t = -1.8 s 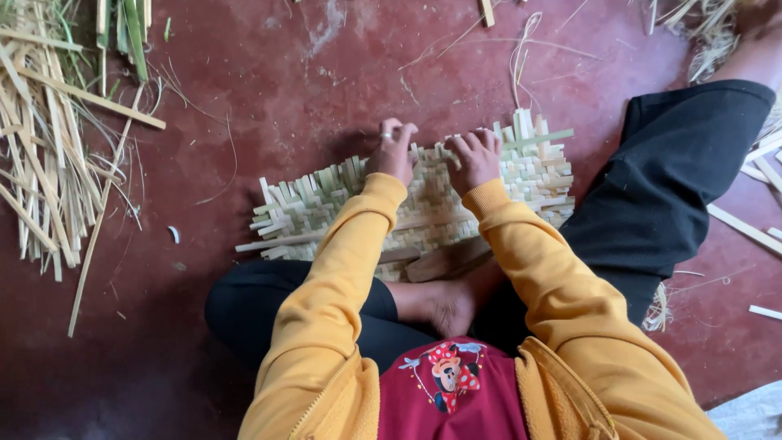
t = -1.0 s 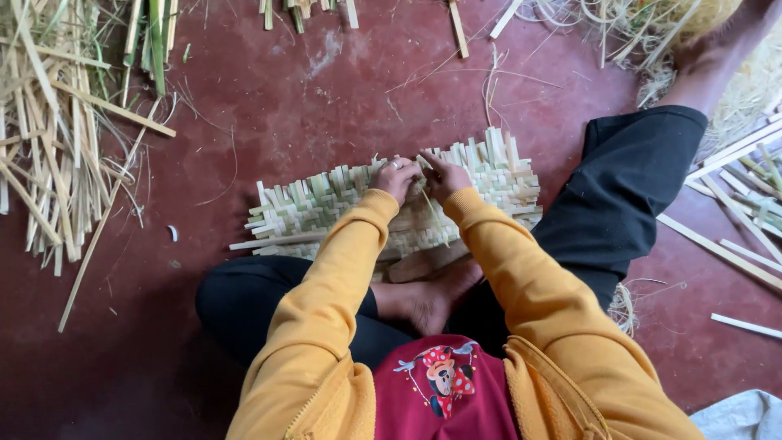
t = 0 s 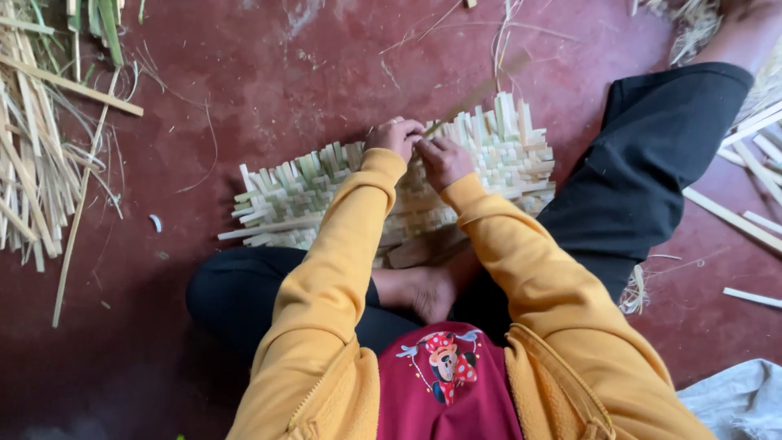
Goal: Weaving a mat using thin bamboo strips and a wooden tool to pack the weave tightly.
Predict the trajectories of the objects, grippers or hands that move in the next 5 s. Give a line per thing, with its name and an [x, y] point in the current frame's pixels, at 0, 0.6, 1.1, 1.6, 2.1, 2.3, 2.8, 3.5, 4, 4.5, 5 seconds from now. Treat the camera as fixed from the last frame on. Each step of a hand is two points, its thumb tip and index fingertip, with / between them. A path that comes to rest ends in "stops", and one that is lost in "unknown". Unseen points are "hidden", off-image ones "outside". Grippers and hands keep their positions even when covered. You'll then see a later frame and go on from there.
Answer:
thin green bamboo strip: [467, 103] [486, 133] [495, 140] [463, 128] [432, 116] [487, 136] [488, 140] [453, 177] [492, 127] [487, 132] hidden
left hand: [416, 139]/[420, 137] [416, 150]/[413, 144] [417, 137]/[414, 130] [435, 155]/[445, 151] [426, 143]/[430, 136] [428, 145]/[432, 141] [425, 148]/[426, 129] [442, 147]/[445, 146] [442, 137]/[449, 130] [444, 143]/[449, 124] [463, 154]/[467, 144]
right hand: [420, 146]/[416, 145] [442, 141]/[438, 141] [448, 141]/[438, 144] [444, 142]/[440, 130] [439, 143]/[432, 138] [436, 152]/[432, 135] [466, 137]/[453, 145] [444, 129]/[440, 125] [462, 149]/[455, 124] [485, 137]/[476, 144] [465, 120]/[463, 119]

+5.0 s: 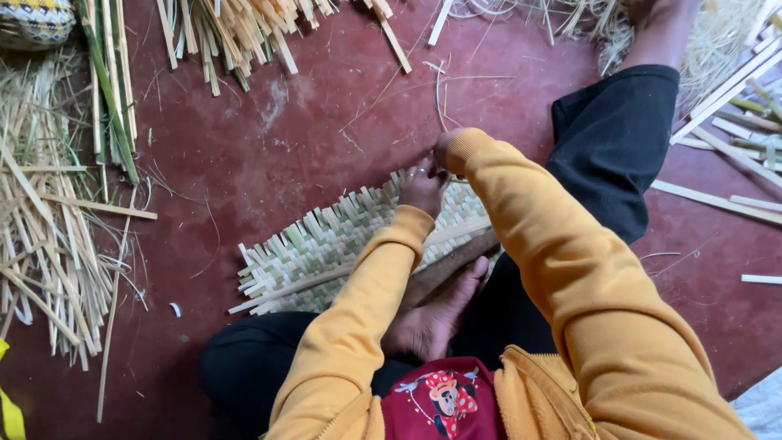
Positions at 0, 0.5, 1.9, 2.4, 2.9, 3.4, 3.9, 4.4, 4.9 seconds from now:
left hand: [443, 184]/[444, 174] [429, 175]/[434, 170] [450, 180]/[459, 169] [443, 175]/[450, 173] [450, 172]/[448, 146] [450, 176]/[458, 143] [344, 258]/[346, 238] [365, 245]/[369, 232] [370, 242]/[371, 226]
right hand: [435, 153]/[435, 151] [438, 162]/[436, 155] [455, 152]/[452, 127] [451, 151]/[451, 137] [476, 155]/[471, 147] [491, 162]/[486, 164] [489, 135]/[490, 130] [433, 182]/[437, 172] [426, 178]/[426, 167]

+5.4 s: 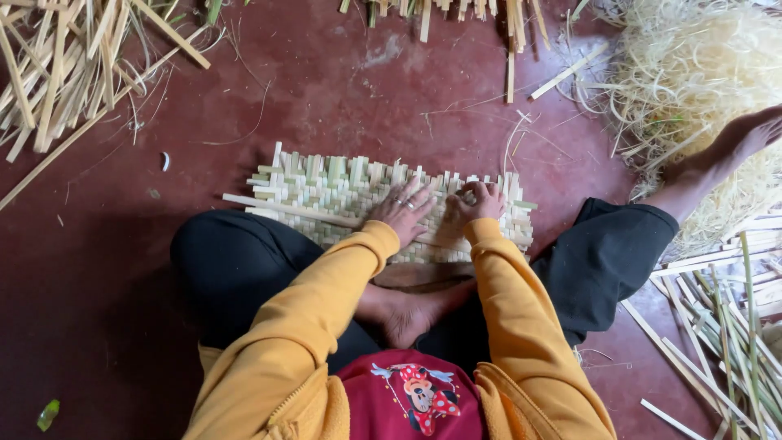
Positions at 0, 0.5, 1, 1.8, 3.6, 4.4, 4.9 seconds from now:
long flat wooden mallet: [425, 273] [425, 273] [426, 254] [436, 262] [354, 89] [444, 80] [489, 55]
short wooden peg: [378, 246] [374, 240] [370, 234] [297, 116] [312, 130] [325, 131] [350, 138]
left hand: [424, 228]/[431, 198] [442, 226]/[442, 193] [379, 235]/[379, 227] [311, 145]/[304, 124] [320, 157]/[320, 146] [344, 157]/[341, 147] [349, 162]/[347, 154]
right hand: [452, 197]/[464, 191] [451, 199]/[465, 188] [455, 260]/[448, 236] [452, 271]/[465, 252] [393, 113]/[389, 99] [439, 151]/[449, 118] [462, 73]/[468, 39]

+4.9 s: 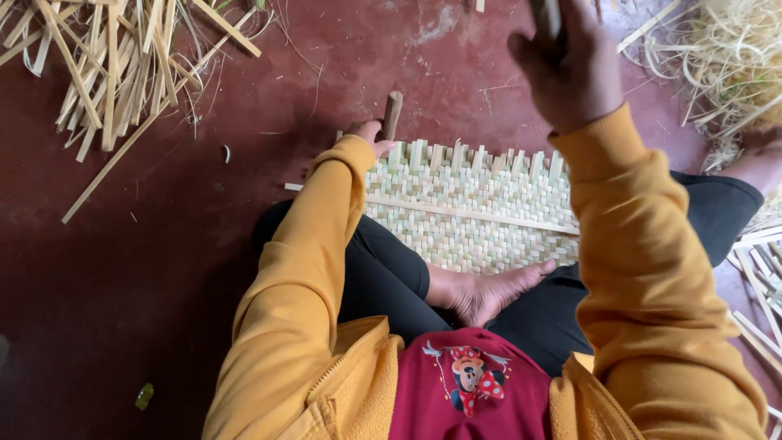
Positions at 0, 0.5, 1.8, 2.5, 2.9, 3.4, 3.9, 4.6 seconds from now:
long flat wooden mallet: [546, 18] [467, 52] [450, 97] [556, 133] [640, 71] [472, 82] [574, 60] hidden
short wooden peg: [391, 120] [389, 121] [407, 119] [418, 124] [426, 119] [427, 120] [420, 111] [441, 128]
left hand: [389, 145]/[386, 137] [387, 148]/[386, 139] [405, 145]/[404, 136] [430, 141]/[422, 137] [439, 134]/[429, 120] [438, 137]/[435, 127] [436, 125]/[434, 117] [449, 140]/[445, 125]
right hand: [517, 40]/[526, 1] [499, 93]/[495, 71] [512, 122]/[520, 117] [527, 198]/[535, 190] [576, 144]/[588, 130] [527, 112]/[534, 108] [575, 141]/[576, 126] [654, 50]/[670, 71]

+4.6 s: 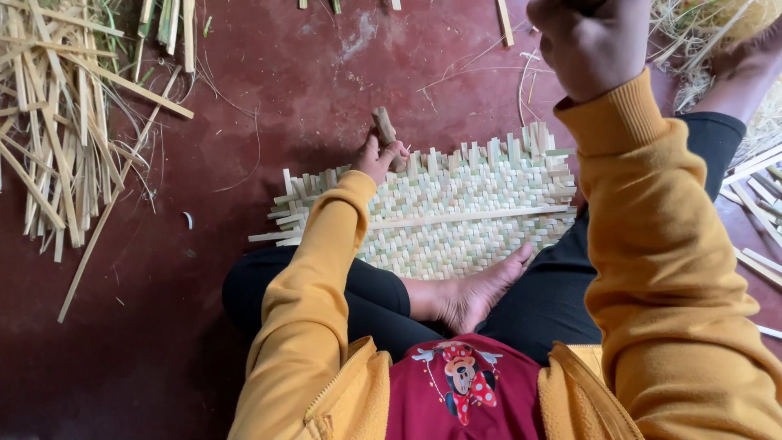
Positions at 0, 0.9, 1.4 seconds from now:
long flat wooden mallet: hidden [515, 48] [634, 45]
short wooden peg: [387, 134] [383, 126] [407, 135]
left hand: [398, 144]/[391, 131] [399, 135]/[391, 131] [417, 146]/[411, 136]
right hand: [537, 15]/[554, 32] [538, 127]/[548, 109] [605, 90]/[622, 72]

